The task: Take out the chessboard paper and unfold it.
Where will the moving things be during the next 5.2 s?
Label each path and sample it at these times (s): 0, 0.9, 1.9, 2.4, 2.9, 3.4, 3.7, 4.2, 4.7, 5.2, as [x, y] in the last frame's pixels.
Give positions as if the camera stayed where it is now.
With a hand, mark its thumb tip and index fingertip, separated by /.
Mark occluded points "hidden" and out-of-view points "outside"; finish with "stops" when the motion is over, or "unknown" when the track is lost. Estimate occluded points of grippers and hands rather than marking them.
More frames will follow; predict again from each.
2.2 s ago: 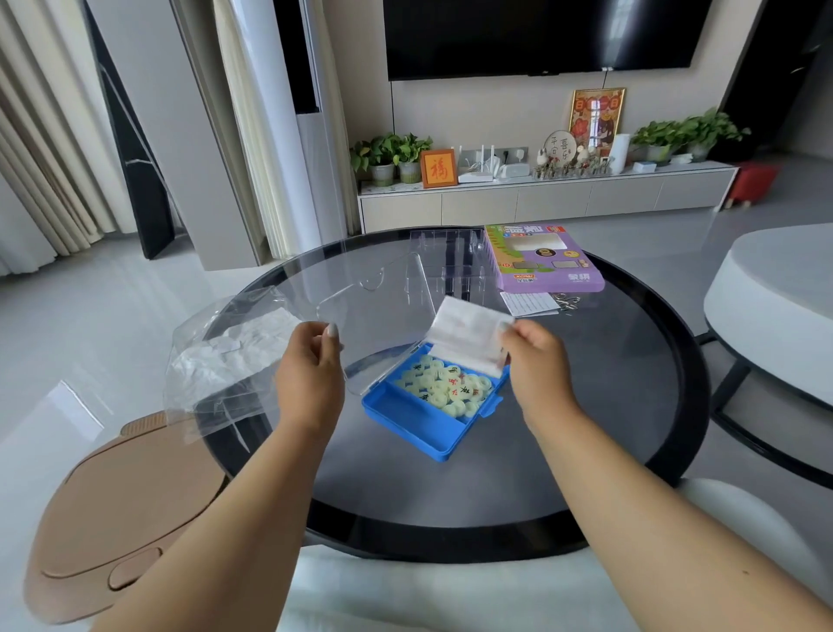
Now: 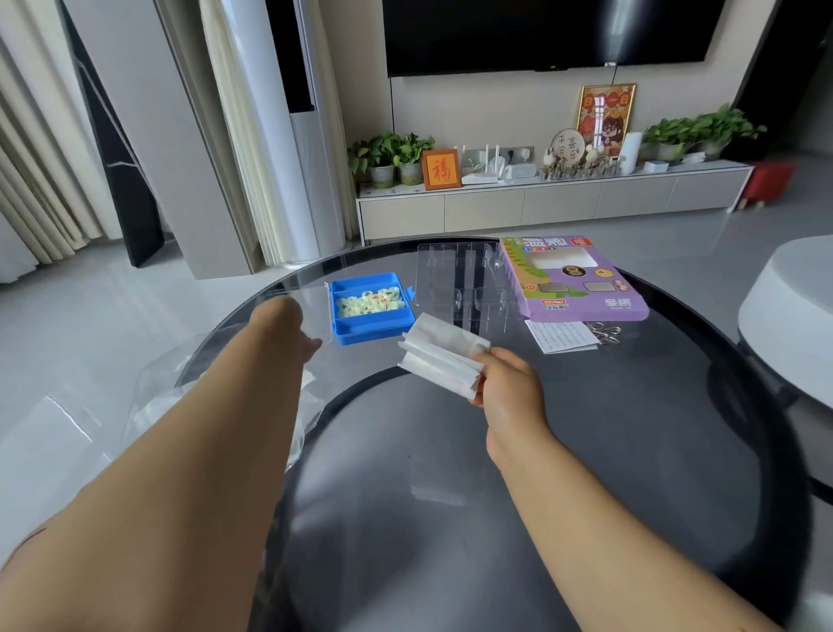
white chessboard paper with red grid: [442, 356] [443, 359] [459, 466] [492, 450] [467, 429] [477, 467] [471, 465] stops
left hand: [296, 303]/[292, 310] [429, 329]/[394, 360] [404, 278]/[390, 317] [466, 319]/[466, 356] [419, 343]/[407, 354] [332, 364]/[336, 398] [342, 363]/[331, 385] [455, 458]/[434, 401] [470, 451]/[447, 395] [471, 454]/[446, 397]
right hand: [475, 354]/[468, 353] [557, 309]/[522, 346] [474, 352]/[478, 363] [459, 363]/[490, 380] [526, 325]/[536, 357] [576, 360]/[595, 392] [568, 355]/[586, 381] [519, 382]/[530, 353] [491, 438]/[505, 383] [489, 442]/[507, 383]

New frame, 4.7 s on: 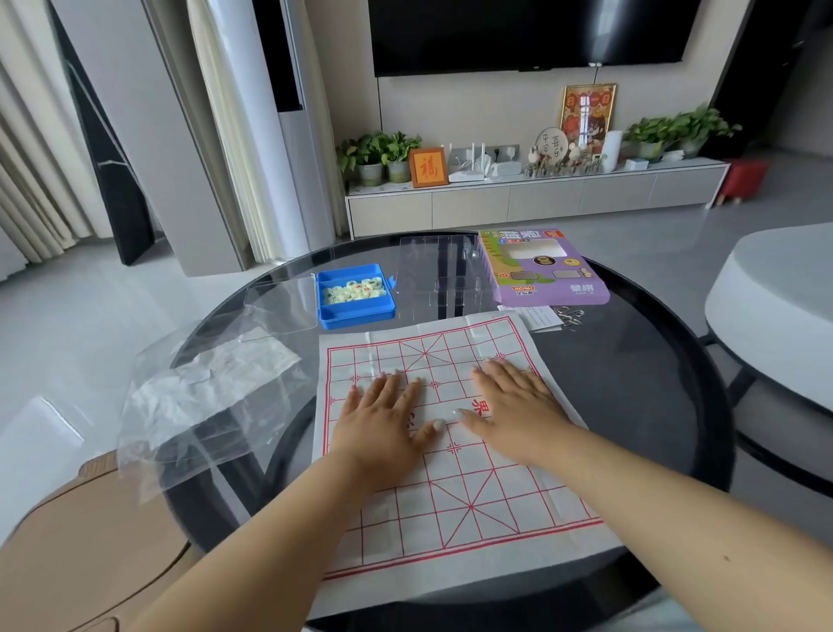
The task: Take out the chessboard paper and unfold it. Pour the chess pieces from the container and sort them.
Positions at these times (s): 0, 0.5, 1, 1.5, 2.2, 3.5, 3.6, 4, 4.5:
blue plastic box with clear hinged lid: [354, 296] [354, 296] [354, 296] [345, 293] [339, 284] [333, 246] [335, 249] [321, 255] [252, 304]
clear plastic bag with white tissue: [211, 383] [211, 383] [211, 383] [211, 383] [200, 358] [244, 293] [239, 293] [84, 336] [84, 336]
left hand: [439, 417]/[421, 371] [440, 419]/[419, 372] [374, 339]/[352, 320] [298, 324]/[307, 338] [292, 371]/[262, 349] [241, 338]/[232, 323] [249, 339]/[239, 322] [229, 333]/[217, 329] [174, 311]/[239, 318]
right hand: [459, 406]/[474, 359] [457, 410]/[476, 360] [408, 327]/[433, 309] [373, 316]/[370, 307] [366, 303]/[363, 299] [356, 271]/[358, 270] [358, 273]/[360, 272] [347, 279]/[348, 277] [278, 337]/[281, 330]

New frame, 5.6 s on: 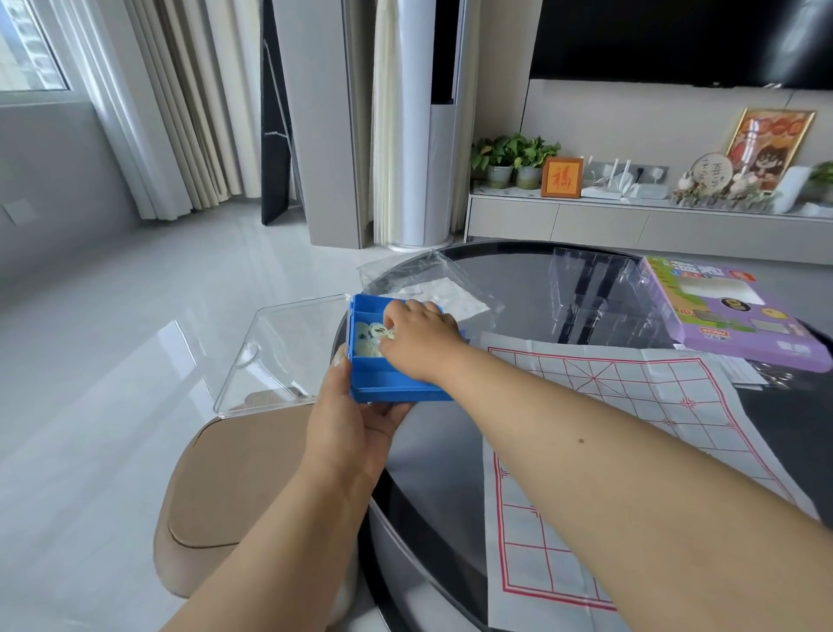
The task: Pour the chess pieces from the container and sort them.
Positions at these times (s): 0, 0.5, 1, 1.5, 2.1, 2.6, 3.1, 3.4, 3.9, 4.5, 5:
blue plastic box with clear hinged lid: [397, 352] [397, 357] [386, 357] [382, 358] [372, 357] [335, 351] [334, 348] [336, 347] [349, 343] [373, 353] [374, 355]
handful of round cream chess pieces: hidden hidden hidden hidden [429, 337] [426, 365] [423, 390] [422, 403] [431, 393] stops
left hand: [354, 356]/[381, 340] [352, 360]/[381, 345] [339, 363]/[366, 346] [340, 363]/[363, 345] [323, 367]/[341, 355] [288, 368]/[297, 360] [295, 362]/[297, 354] [296, 362]/[297, 355] [304, 358]/[307, 346] [330, 367]/[336, 349] [332, 369]/[336, 351]
right hand: [386, 336]/[391, 325] [390, 335]/[398, 331] [381, 334]/[384, 340] [374, 327]/[395, 341] [415, 285]/[429, 310] [417, 356]/[431, 374] [401, 369]/[409, 369] [413, 362]/[424, 380] [412, 300]/[407, 305] [339, 333]/[349, 338] [349, 342]/[353, 343]

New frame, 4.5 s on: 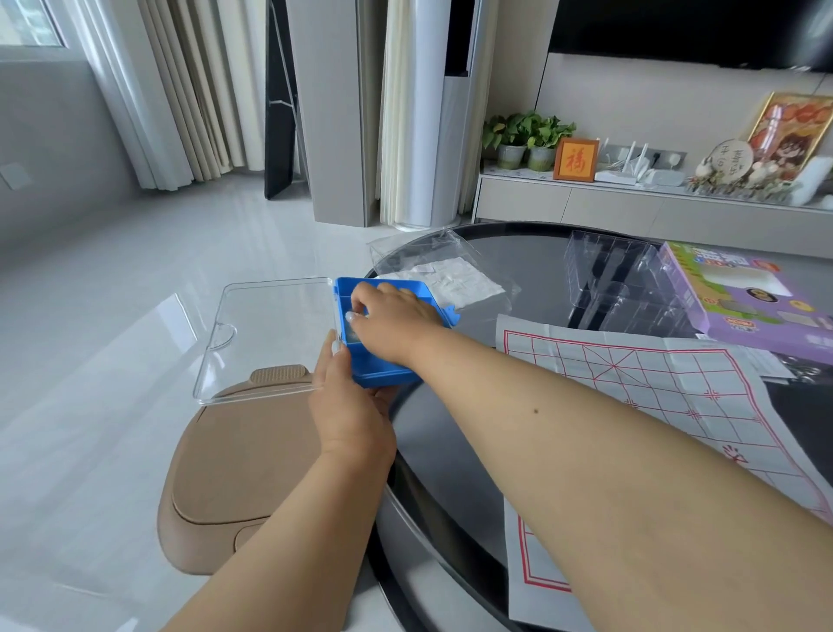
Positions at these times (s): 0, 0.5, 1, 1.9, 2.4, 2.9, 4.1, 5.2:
blue plastic box with clear hinged lid: [388, 332] [389, 334] [392, 335] [385, 330] [352, 323] [351, 325] [355, 325] [363, 318]
handful of round cream chess pieces: hidden hidden hidden [388, 317] [417, 340] [441, 360] [450, 357] [450, 357]
cream chess piece with red character: hidden hidden hidden hidden hidden [488, 404] [461, 388] [461, 398]
left hand: [343, 345]/[349, 327] [346, 347]/[349, 329] [347, 347]/[354, 331] [338, 342]/[338, 322] [306, 341]/[304, 330] [306, 344]/[302, 336] [308, 343]/[304, 334] [316, 343]/[315, 333]
right hand: [352, 310]/[363, 316] [363, 320]/[366, 321] [360, 322]/[371, 329] [363, 284]/[388, 295] [441, 310]/[456, 320] [422, 339]/[432, 343] [462, 393]/[465, 387] [415, 276]/[402, 273]

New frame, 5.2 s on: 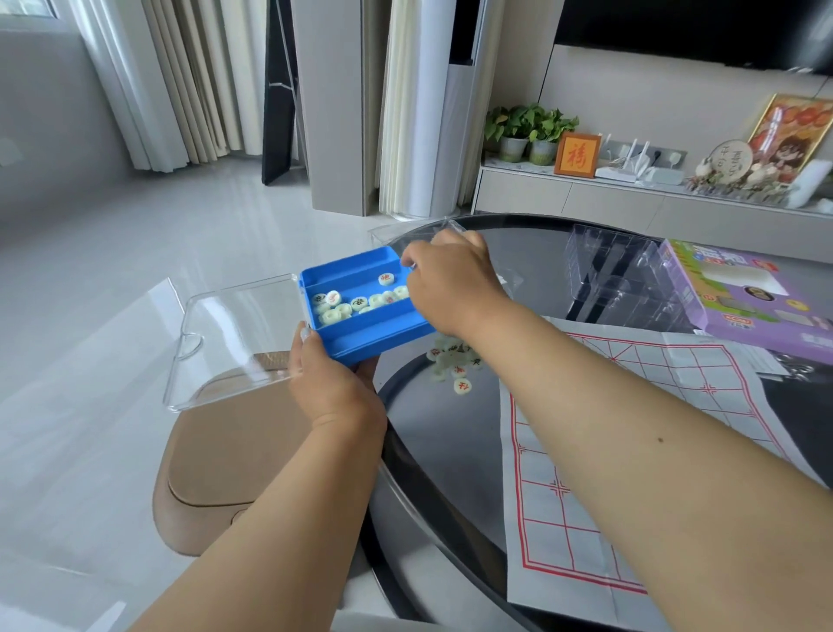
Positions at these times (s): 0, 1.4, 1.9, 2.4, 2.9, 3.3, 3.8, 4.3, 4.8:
blue plastic box with clear hinged lid: [366, 304] [382, 317] [380, 317] [374, 315] [375, 312] [371, 310] [356, 312] stops
left hand: [317, 327]/[316, 318] [339, 330]/[333, 312] [334, 331]/[326, 313] [328, 330]/[322, 313] [330, 328]/[321, 310] [324, 329]/[315, 311] [308, 335]/[297, 321] stops
right hand: [419, 262]/[406, 259] [350, 299]/[363, 281] [351, 307]/[357, 309] [343, 305]/[357, 317] [341, 297]/[365, 308] [369, 239]/[398, 268] [430, 312]/[459, 339] [429, 328]/[441, 337] [416, 337]/[425, 334]

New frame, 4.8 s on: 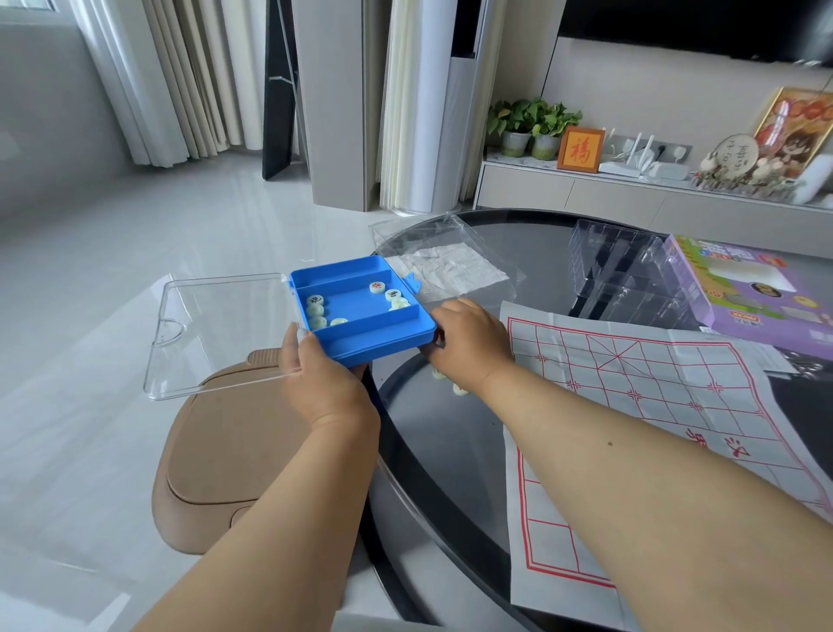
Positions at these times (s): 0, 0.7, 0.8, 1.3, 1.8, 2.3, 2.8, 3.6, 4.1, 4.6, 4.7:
blue plastic box with clear hinged lid: [359, 309] [360, 308] [364, 306] [355, 306] [359, 302] [360, 305] [365, 305] [378, 305] stops
left hand: [309, 333]/[299, 318] [309, 332]/[299, 318] [311, 329]/[302, 315] [307, 330]/[299, 314] [311, 325]/[302, 309] [307, 328]/[297, 312] [310, 327]/[302, 311] [330, 329]/[324, 303] [314, 326]/[309, 304] stops
right hand: [418, 334]/[427, 331] [478, 274]/[469, 276] [454, 265]/[442, 269] [374, 300]/[381, 309] [382, 292]/[357, 267] [488, 310]/[464, 299] [485, 270]/[464, 269] [315, 285]/[334, 300] [313, 296]/[347, 317] [316, 300]/[345, 315] [321, 300]/[348, 314]

